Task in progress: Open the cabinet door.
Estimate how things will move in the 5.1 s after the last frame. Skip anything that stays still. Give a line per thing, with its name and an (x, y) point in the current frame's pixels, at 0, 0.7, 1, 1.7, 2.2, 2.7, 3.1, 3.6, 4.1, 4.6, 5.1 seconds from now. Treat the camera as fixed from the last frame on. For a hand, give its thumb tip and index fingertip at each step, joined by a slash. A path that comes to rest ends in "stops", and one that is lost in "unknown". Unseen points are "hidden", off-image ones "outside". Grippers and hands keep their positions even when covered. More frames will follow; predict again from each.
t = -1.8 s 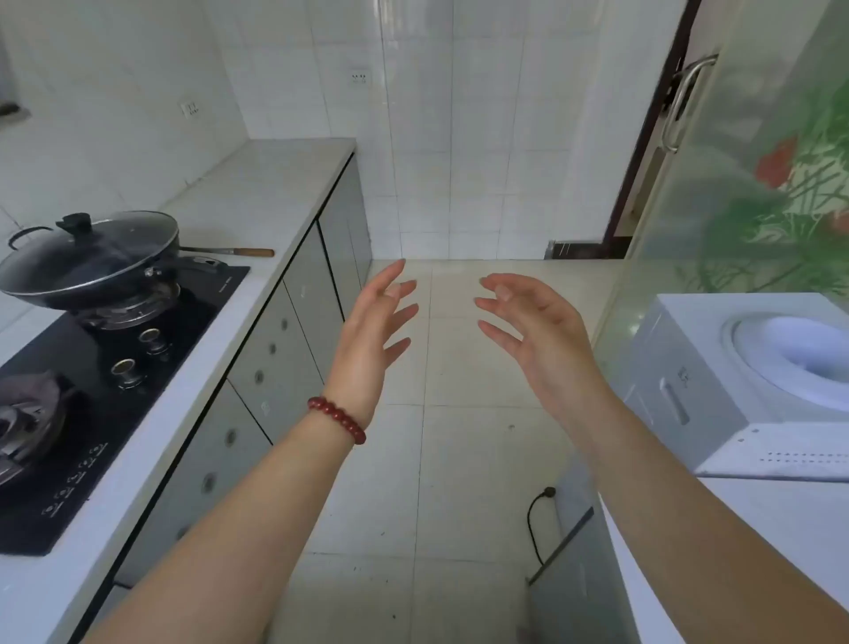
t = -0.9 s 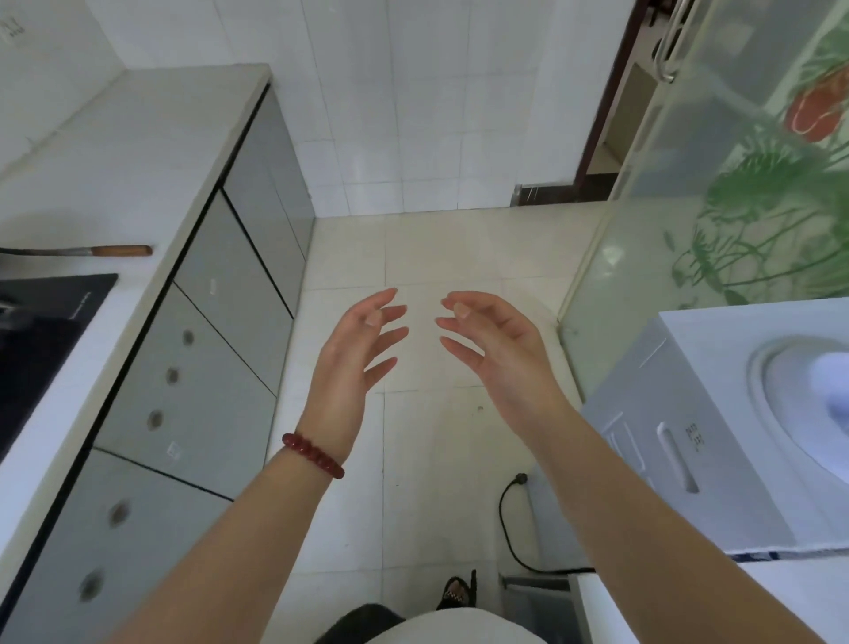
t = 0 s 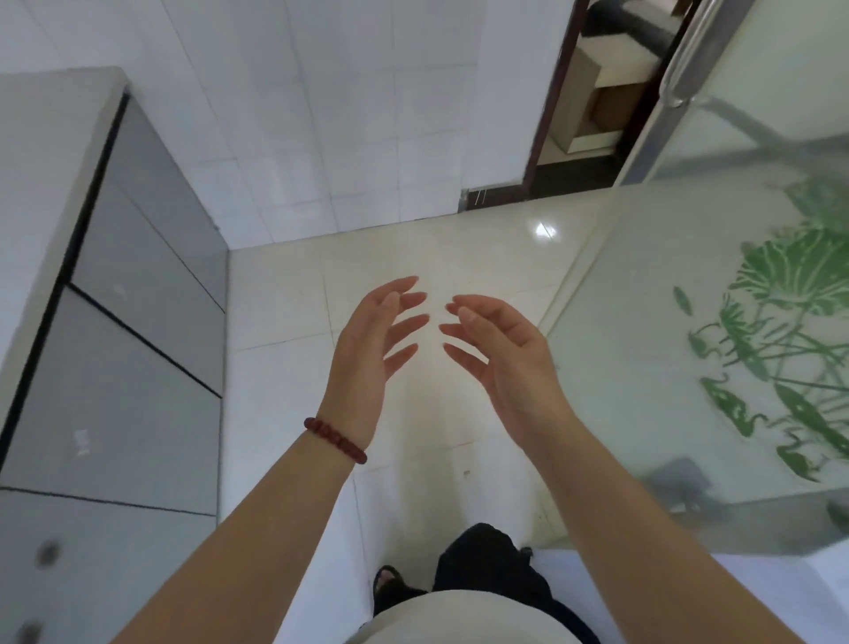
left hand: (400, 294)/(424, 283) (417, 115)/(435, 117) (378, 71)/(399, 74) outside outside outside outside (81, 2)/(86, 3) (92, 45)/(93, 50) (132, 126)/(127, 130) (156, 176)/(147, 172)
right hand: (459, 315)/(453, 302) (464, 133)/(459, 126) (420, 88)/(416, 82) (341, 5)/outside outside outside outside (100, 8)/(93, 4) (111, 49)/(104, 47) (141, 126)/(135, 126) (163, 174)/(158, 170)

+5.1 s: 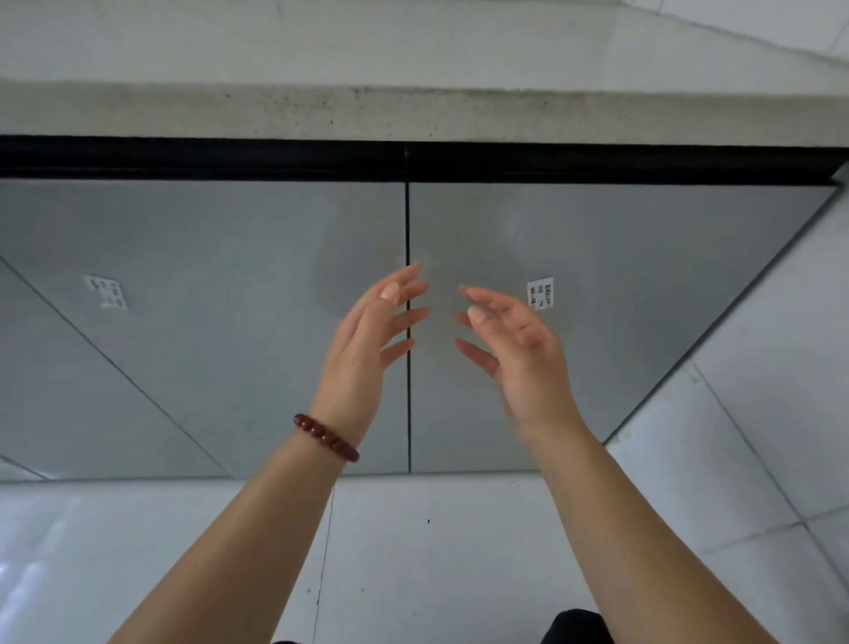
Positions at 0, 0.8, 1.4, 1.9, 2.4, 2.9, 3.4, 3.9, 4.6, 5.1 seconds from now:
left hand: (395, 288)/(426, 265) (421, 282)/(426, 236) (428, 271)/(442, 226) (396, 253)/(423, 223) (364, 239)/(396, 211) (354, 212)/(421, 203) (361, 241)/(444, 252) (404, 384)/(531, 382) (684, 626)/(828, 601) outside
right hand: (464, 312)/(464, 294) (449, 281)/(448, 235) (453, 267)/(453, 215) (458, 255)/(468, 173) (456, 258)/(467, 179) (457, 290)/(475, 207) (482, 369)/(511, 266) (603, 503)/(676, 390) outside outside

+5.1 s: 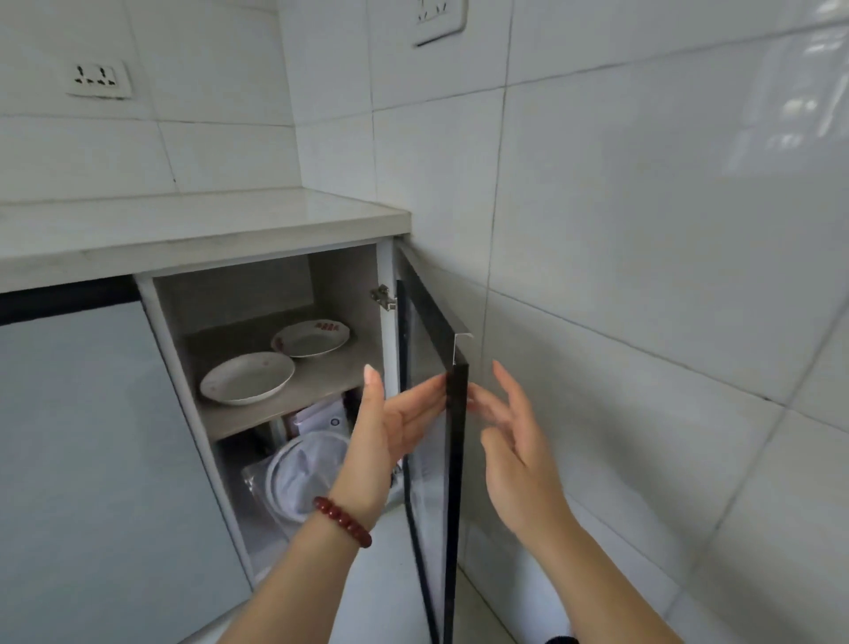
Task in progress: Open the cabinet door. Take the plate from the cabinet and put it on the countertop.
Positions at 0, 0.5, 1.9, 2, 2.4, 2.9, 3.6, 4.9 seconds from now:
left hand: (375, 370)/(459, 378) (509, 351)/(553, 351) (365, 352)/(408, 342) (335, 352)/(381, 342) (259, 342)/(299, 335) (244, 337)/(273, 328) (227, 351)/(251, 344) (211, 361)/(218, 367)
right hand: (485, 432)/(486, 364) (605, 436)/(607, 368) (424, 402)/(425, 363) (396, 395)/(401, 359) (333, 371)/(337, 347) (304, 346)/(301, 329) (288, 354)/(282, 339) (283, 367)/(289, 349)

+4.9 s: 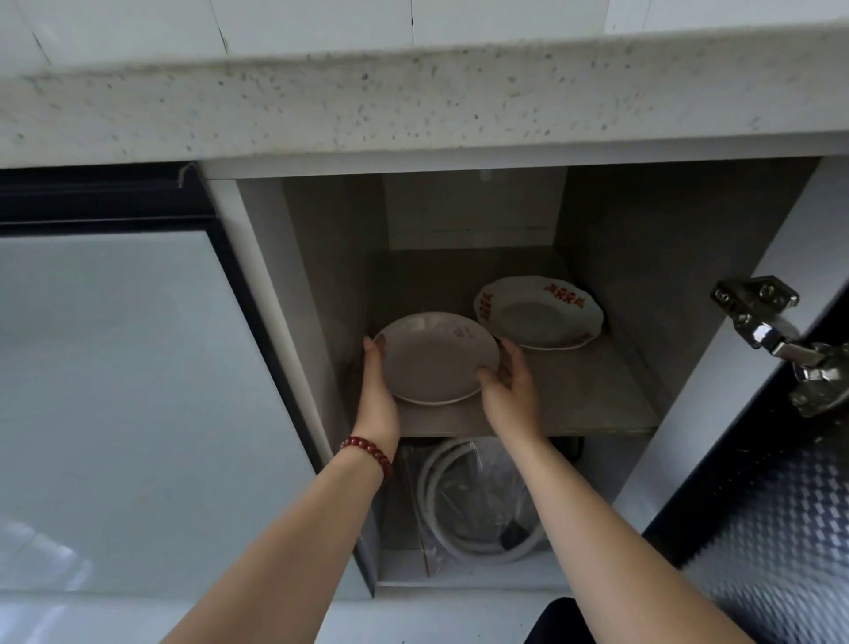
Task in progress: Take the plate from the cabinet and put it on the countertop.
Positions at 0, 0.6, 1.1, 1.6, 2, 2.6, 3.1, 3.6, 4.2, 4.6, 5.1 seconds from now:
white plate with pink flowers: (435, 357) (456, 377) (458, 386) (462, 394) (465, 402) (508, 401) (660, 298) hidden outside outside outside
left hand: (367, 335)/(385, 335) (371, 356)/(404, 354) (354, 352)/(387, 363) (362, 345)/(401, 358) (360, 347)/(392, 363) (348, 268)/(433, 292) unknown
right hand: (475, 366)/(494, 334) (534, 378)/(540, 355) (539, 376)/(538, 365) (547, 376)/(535, 366) (565, 372)/(543, 368) (666, 357)/(621, 368) unknown

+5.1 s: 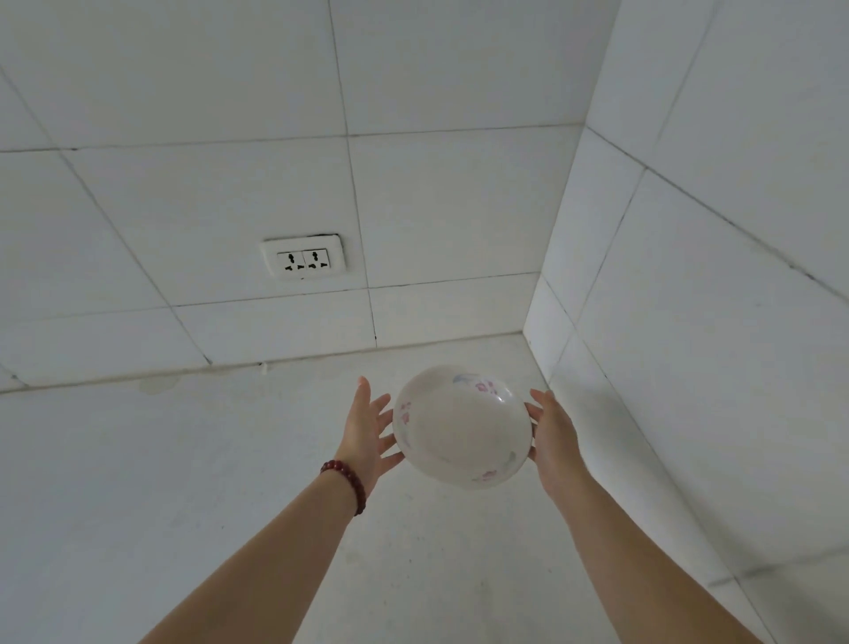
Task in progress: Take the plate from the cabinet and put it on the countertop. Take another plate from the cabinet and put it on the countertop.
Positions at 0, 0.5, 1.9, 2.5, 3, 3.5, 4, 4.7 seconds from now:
white plate with pink flowers: (462, 425) (470, 384) (475, 371) stops
left hand: (363, 379)/(391, 396) (395, 345)/(414, 367) (419, 324)/(423, 328) (421, 349)/(438, 332) outside/(377, 600) outside unknown
right hand: (541, 396)/(528, 392) (528, 362)/(522, 360) (521, 342)/(523, 337) (522, 375)/(523, 352) outside outside unknown

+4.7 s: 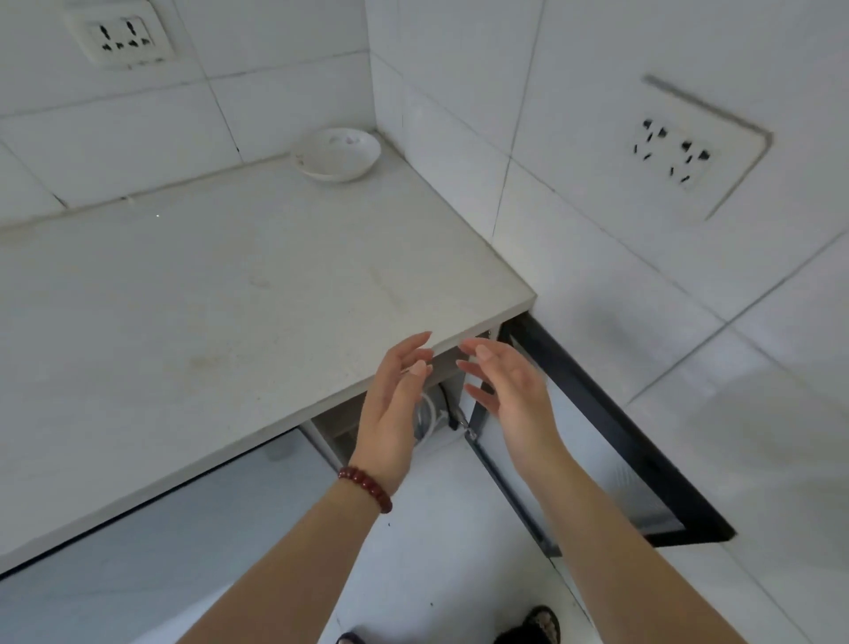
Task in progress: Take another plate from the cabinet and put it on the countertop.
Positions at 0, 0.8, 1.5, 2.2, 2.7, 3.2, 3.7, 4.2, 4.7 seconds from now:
scalloped white plate with red pattern: hidden (397, 331) (397, 331) (397, 331) (397, 333) (398, 349) (399, 368) (401, 383) (401, 375)
left hand: (423, 363)/(438, 335) (421, 409)/(427, 393) (421, 399)/(416, 375) (424, 372)/(416, 348) (421, 371)/(413, 348) (422, 390)/(415, 365) (422, 411)/(418, 387) (417, 422)/(414, 398) (354, 382)/(366, 369)
right hand: (475, 349)/(461, 342) (449, 405)/(439, 398) (457, 388)/(441, 385) (464, 387)/(446, 386) (467, 389)/(449, 389) (460, 392)/(442, 393) (450, 395)/(432, 395) (444, 396)/(427, 395) (448, 378)/(439, 370)

